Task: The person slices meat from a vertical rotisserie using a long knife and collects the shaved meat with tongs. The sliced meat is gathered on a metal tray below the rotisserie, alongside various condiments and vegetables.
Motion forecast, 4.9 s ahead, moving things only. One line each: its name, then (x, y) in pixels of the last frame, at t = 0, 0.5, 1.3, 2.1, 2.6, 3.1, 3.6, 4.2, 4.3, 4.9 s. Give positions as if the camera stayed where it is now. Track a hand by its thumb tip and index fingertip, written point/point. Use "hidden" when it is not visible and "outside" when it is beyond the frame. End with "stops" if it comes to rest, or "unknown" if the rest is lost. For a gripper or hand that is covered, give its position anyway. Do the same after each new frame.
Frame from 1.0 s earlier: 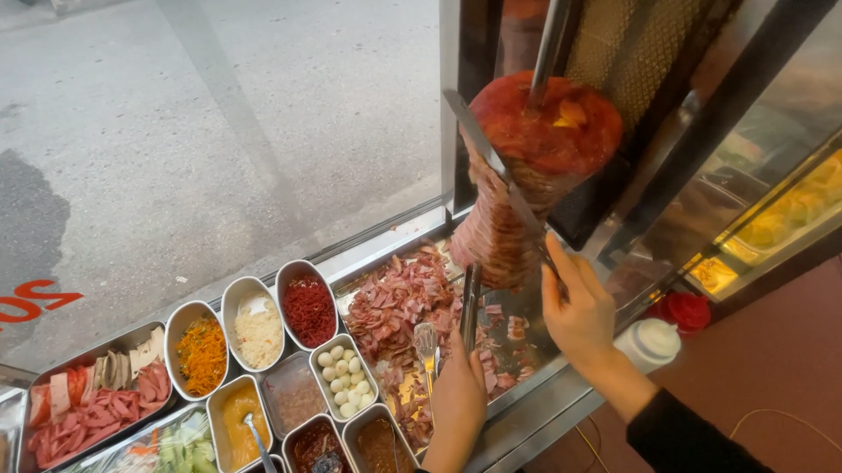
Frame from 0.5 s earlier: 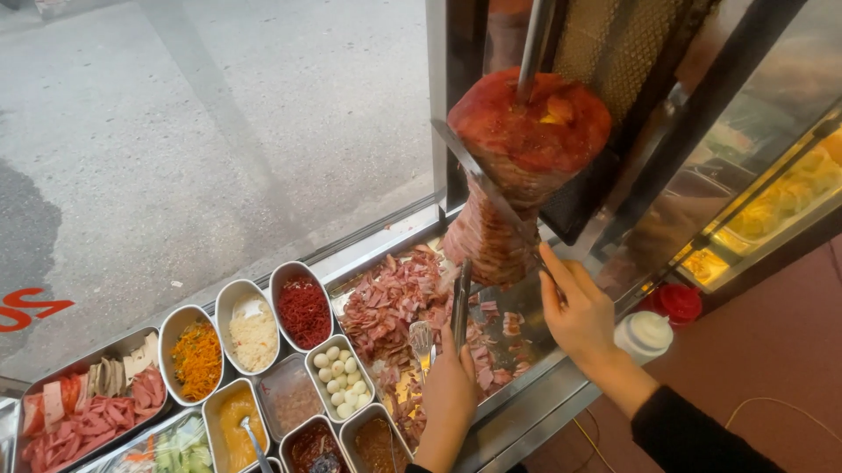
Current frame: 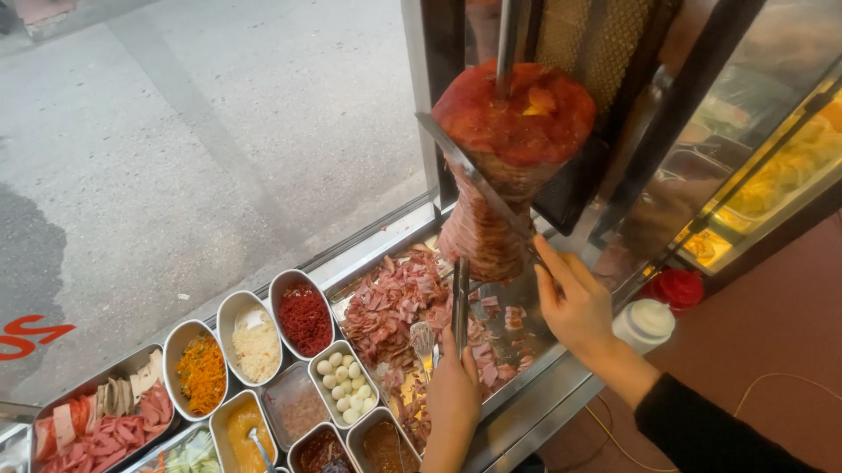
long carving knife: (484, 188) (486, 203) (486, 224) (495, 239) (493, 221) (491, 212) (488, 211) (469, 199) (481, 219) (496, 243)
right hand: (544, 266)/(540, 241) (544, 276)/(540, 250) (538, 298)/(535, 267) (545, 310)/(544, 283) (543, 292)/(541, 266) (541, 277)/(539, 255) (537, 278)/(534, 255) (515, 264)/(512, 236) (524, 288)/(521, 257) (540, 310)/(538, 283)

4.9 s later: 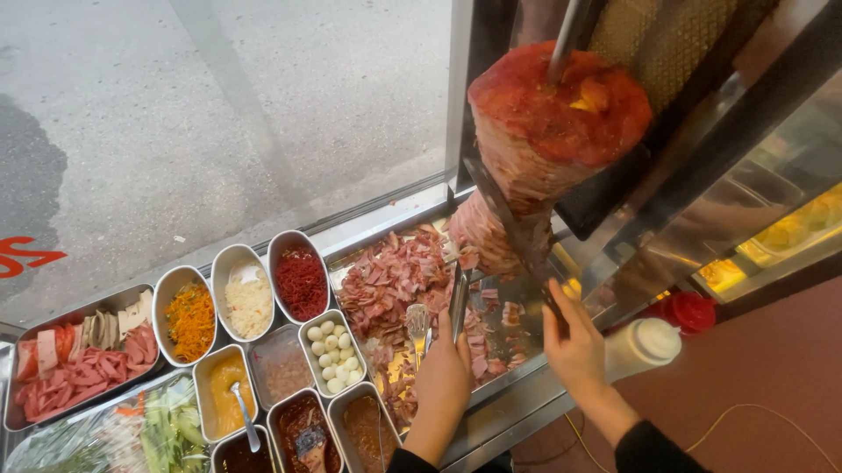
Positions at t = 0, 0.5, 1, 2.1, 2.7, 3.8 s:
long carving knife: (513, 236) (510, 253) (503, 284) (495, 258) (490, 268) (494, 272)
metal tongs: (458, 302) (455, 300) (453, 298) (456, 329) stops
left hand: (463, 335)/(443, 311) (460, 332)/(441, 307) (461, 335)/(441, 306) (462, 347)/(465, 339) (463, 346)/(457, 327) (466, 341)/(467, 323)
right hand: (547, 312)/(551, 284) (537, 330)/(543, 296) (531, 357)/(534, 325) (527, 325)/(529, 291) (535, 337)/(529, 294) (544, 335)/(530, 290)

